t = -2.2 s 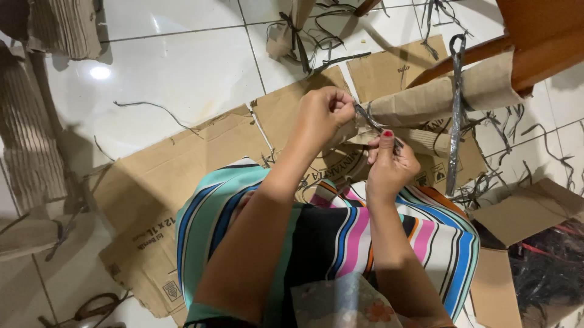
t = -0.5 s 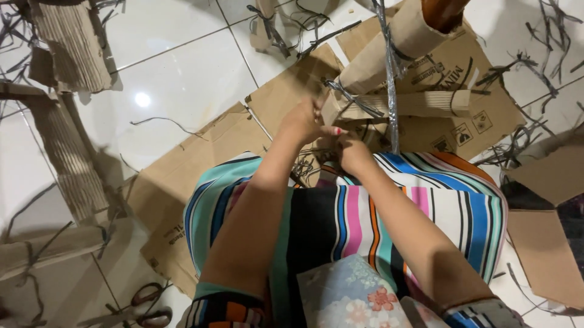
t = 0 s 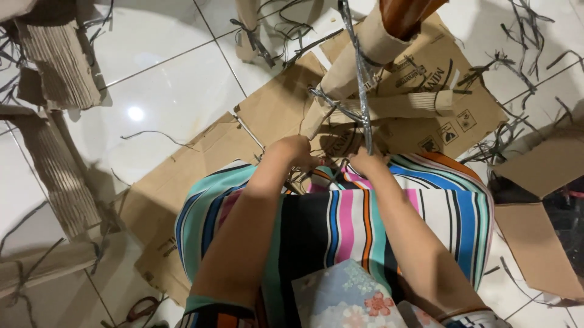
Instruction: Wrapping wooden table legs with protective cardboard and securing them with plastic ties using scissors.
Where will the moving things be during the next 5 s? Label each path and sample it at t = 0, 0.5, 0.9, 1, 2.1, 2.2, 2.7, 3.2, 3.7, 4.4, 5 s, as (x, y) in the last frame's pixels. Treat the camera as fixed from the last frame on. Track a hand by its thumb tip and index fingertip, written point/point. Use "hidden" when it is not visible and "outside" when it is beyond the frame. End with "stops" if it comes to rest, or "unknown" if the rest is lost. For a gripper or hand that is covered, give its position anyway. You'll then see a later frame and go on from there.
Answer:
black plastic tie: hidden hidden hidden hidden outside outside outside (178, 324) (161, 316) (262, 247) (392, 279)
left hand: (321, 167)/(307, 160) (327, 152)/(327, 148) (321, 160)/(323, 161) (321, 158)/(323, 157) (244, 321)/(240, 308) (231, 320)/(230, 312) (206, 313)/(197, 311) outside (167, 325)/(175, 325) (241, 274)/(242, 267) (384, 275)/(379, 274)
right hand: (349, 154)/(360, 151) (334, 187)/(322, 170) (337, 175)/(331, 163) (337, 175)/(331, 162) (223, 262)/(218, 259) (227, 259)/(217, 258) (202, 257)/(198, 255) (193, 323)/(187, 317) (177, 316)/(161, 307) (290, 194)/(286, 195) (393, 283)/(388, 284)

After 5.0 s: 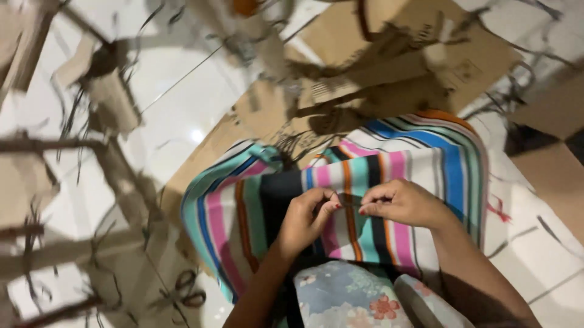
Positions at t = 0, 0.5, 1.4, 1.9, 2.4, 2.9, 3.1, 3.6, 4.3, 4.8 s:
black plastic tie: (351, 206) (448, 178) (525, 201) (525, 201) (525, 201) (525, 201) (525, 201) hidden hidden hidden
long black plastic tie: hidden hidden (441, 113) (446, 134) (454, 131) (420, 69) (367, 54) (305, 73) (287, 91) (284, 99)
left hand: (338, 203)/(337, 204) (460, 199)/(456, 193) (464, 183)/(472, 172) (467, 177)/(468, 173) (464, 178)/(465, 175) (391, 166)/(401, 151) (324, 163)/(333, 152) (276, 115)/(254, 96) (280, 96)/(268, 91) (280, 101)/(267, 90)
right hand: (365, 212)/(363, 214) (444, 178)/(454, 189) (426, 143)/(425, 132) (446, 154)/(453, 148) (453, 133)/(455, 131) (425, 81)/(430, 74) (378, 71)/(376, 67) (312, 83)/(312, 78) (281, 90)/(284, 74) (278, 96)/(283, 78)

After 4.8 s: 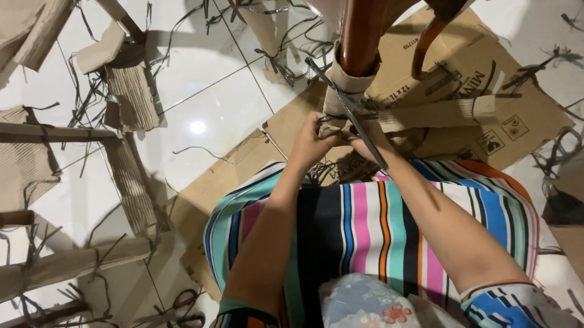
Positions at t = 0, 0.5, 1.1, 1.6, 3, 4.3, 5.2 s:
long black plastic tie: (341, 133) (332, 127) (342, 131) (342, 124) (374, 122) (351, 110) (360, 114)
left hand: (341, 137)/(330, 121) (324, 126)/(298, 109) (332, 131)/(338, 120) (333, 112)/(341, 103) (340, 108)/(339, 102) (350, 121)/(343, 114) (363, 126)/(362, 99)
right hand: (339, 130)/(346, 114) (351, 116)/(357, 107) (349, 119)/(356, 117) (328, 114)/(341, 129) (357, 112)/(369, 102) (359, 98)/(369, 121) (361, 106)/(367, 126)

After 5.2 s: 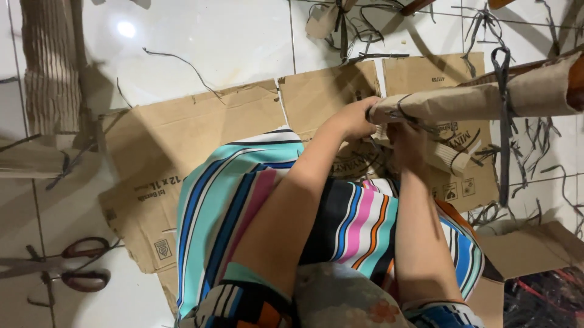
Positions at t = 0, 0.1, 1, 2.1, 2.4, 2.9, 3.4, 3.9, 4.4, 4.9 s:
long black plastic tie: (370, 115) (369, 116) (364, 113) (371, 120) (380, 134) (376, 135) (371, 120) (364, 117) stops
left hand: (376, 130)/(385, 105) (375, 132)/(383, 106) (364, 133)/(348, 114) (378, 129)/(374, 124) (374, 126)/(370, 122) (375, 129)/(370, 124) (370, 132)/(369, 126) (360, 131)/(361, 126) (359, 125)/(358, 125) (349, 116)/(348, 119)
right hand: (394, 114)/(389, 134) (390, 116)/(386, 132) (383, 119)/(376, 117) (355, 152)/(357, 143) (376, 142)/(379, 136) (368, 141)/(372, 141) (374, 124)/(383, 125) (363, 133)/(367, 120) (364, 128)/(367, 125) (361, 138)/(369, 129)

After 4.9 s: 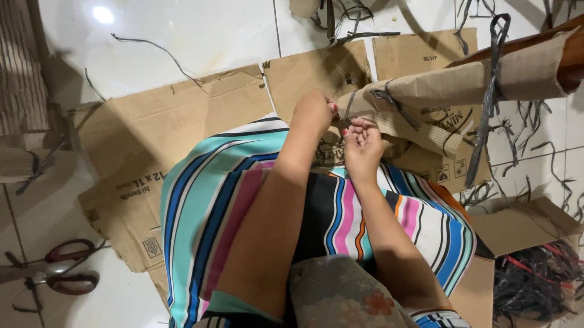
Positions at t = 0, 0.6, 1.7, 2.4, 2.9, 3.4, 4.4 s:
long black plastic tie: (349, 109) (347, 116) (357, 105) (358, 111) (362, 110) (360, 111) (355, 117)
left hand: (335, 107)/(334, 110) (343, 105)/(345, 117) (328, 67)/(338, 76) (322, 62)/(334, 69) (368, 90)/(356, 93) (353, 108)/(350, 102) (353, 115)/(351, 108)
right hand: (348, 130)/(356, 121) (343, 141)/(342, 142) (361, 138)/(359, 144) (370, 135)/(364, 129) (371, 124)/(368, 133) (366, 124)/(369, 120) (352, 122)/(355, 125)

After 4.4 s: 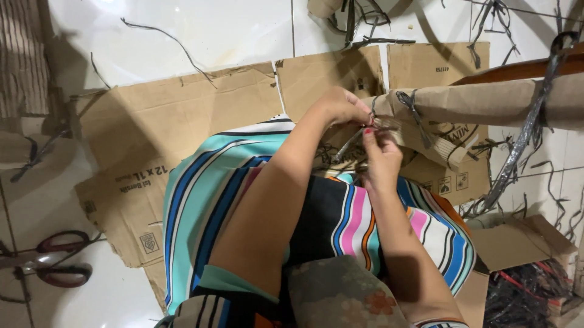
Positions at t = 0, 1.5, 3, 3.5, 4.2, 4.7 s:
long black plastic tie: (370, 123) (373, 117) (370, 109) (370, 111) (376, 118) (379, 124)
right hand: (368, 128)/(370, 131) (369, 123)/(374, 124) (374, 117)/(379, 119) (373, 117)/(387, 120) (373, 121)/(392, 117) (374, 120)/(382, 122)

